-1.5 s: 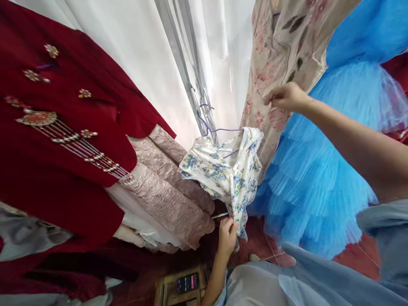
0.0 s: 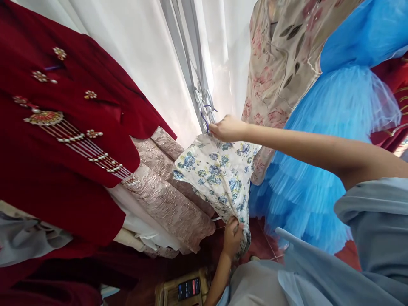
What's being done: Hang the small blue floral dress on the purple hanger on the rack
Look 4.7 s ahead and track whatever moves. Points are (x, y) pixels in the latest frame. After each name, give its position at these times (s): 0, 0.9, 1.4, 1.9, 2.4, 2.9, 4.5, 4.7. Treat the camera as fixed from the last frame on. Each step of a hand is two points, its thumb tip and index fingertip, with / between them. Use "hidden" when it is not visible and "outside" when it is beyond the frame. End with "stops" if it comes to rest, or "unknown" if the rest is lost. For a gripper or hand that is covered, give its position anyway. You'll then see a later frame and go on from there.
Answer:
small white dress with blue floral print: (220, 174) (224, 164) (208, 180) (248, 221) (230, 202) (206, 175) (213, 191) (219, 179)
left hand: (240, 222)/(242, 229) (216, 127)/(217, 131) (166, 156)/(172, 166) (235, 214)/(239, 220) (191, 206)/(191, 205) (171, 122)/(165, 113) unknown
right hand: (212, 131)/(214, 132) (223, 174)/(223, 178) (218, 195)/(218, 190) (251, 192)/(257, 194) (225, 144)/(228, 151) (238, 140)/(237, 142) (238, 208)/(236, 208) (227, 203)/(227, 203)

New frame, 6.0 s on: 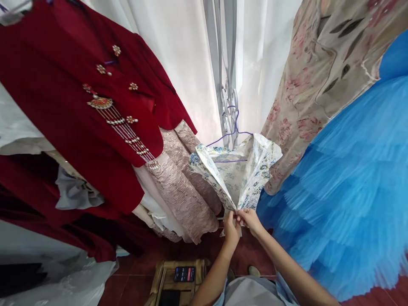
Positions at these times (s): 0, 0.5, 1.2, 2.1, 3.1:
small white dress with blue floral print: (237, 174) (233, 178) (239, 187) (219, 176) (266, 222)
left hand: (239, 218)/(238, 218) (248, 224)/(249, 226) (242, 144)/(242, 148) unknown
right hand: (235, 210)/(238, 219) (232, 142)/(234, 148) (237, 150)/(239, 158) (236, 197)/(236, 199) (294, 192)/(291, 197)

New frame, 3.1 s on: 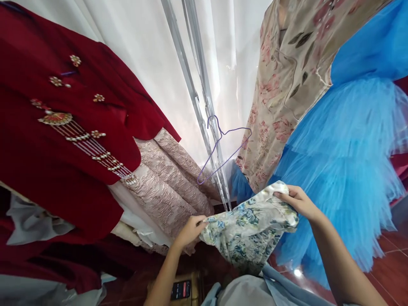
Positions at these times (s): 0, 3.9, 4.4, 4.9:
small white dress with blue floral print: (250, 228) (211, 198) (218, 191) (218, 191)
purple wire hanger: (224, 149) (215, 150) (211, 148) (211, 148)
right hand: (273, 195)/(273, 198) (244, 148)/(247, 155) (234, 208)/(239, 206) (232, 204)/(232, 206)

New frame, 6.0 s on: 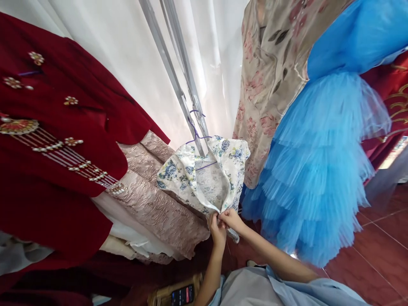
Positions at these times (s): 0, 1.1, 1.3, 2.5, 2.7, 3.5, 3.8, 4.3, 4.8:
small white dress with blue floral print: (207, 178) (216, 186) (215, 180) (197, 184) (205, 187) (241, 198) (217, 200) (195, 185) (209, 177)
left hand: (221, 220)/(222, 216) (206, 148)/(205, 155) (195, 133)/(198, 141) (139, 146)/(148, 155) (166, 167)/(172, 174) (213, 209)/(214, 210) (178, 211)/(181, 212) (157, 138)/(154, 124) (175, 157)/(178, 157)
right hand: (219, 216)/(220, 223) (202, 154)/(203, 162) (205, 163)/(206, 170) (216, 201)/(218, 203) (201, 208)/(203, 193) (243, 141)/(243, 145) (225, 144)/(231, 150) (228, 144)/(236, 151) (217, 134)/(219, 133)

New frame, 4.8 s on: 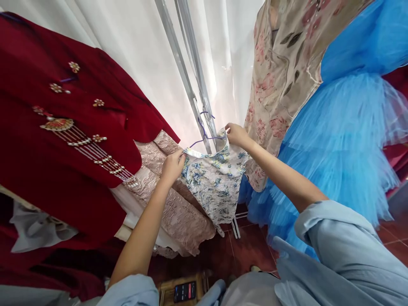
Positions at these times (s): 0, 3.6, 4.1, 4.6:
small white dress with blue floral print: (215, 177) (221, 180) (221, 180) (221, 186)
left hand: (184, 155)/(186, 156) (237, 240)/(235, 235) (237, 236)/(240, 235) (244, 237)/(247, 249)
right hand: (224, 135)/(227, 134) (233, 234)/(238, 241) (232, 234)/(237, 242) (211, 146)/(213, 153)

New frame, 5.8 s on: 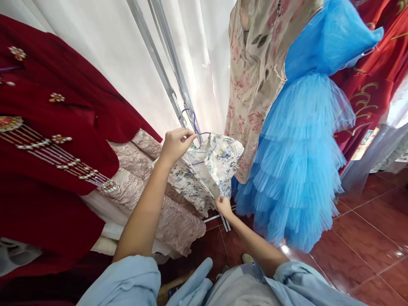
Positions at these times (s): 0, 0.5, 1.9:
small white dress with blue floral print: (204, 170) (202, 179) (215, 188)
left hand: (197, 137)/(196, 139) (153, 162)/(159, 168) (163, 203)/(165, 202)
right hand: (212, 198)/(217, 203) (194, 198)/(194, 187) (220, 144)/(218, 147)

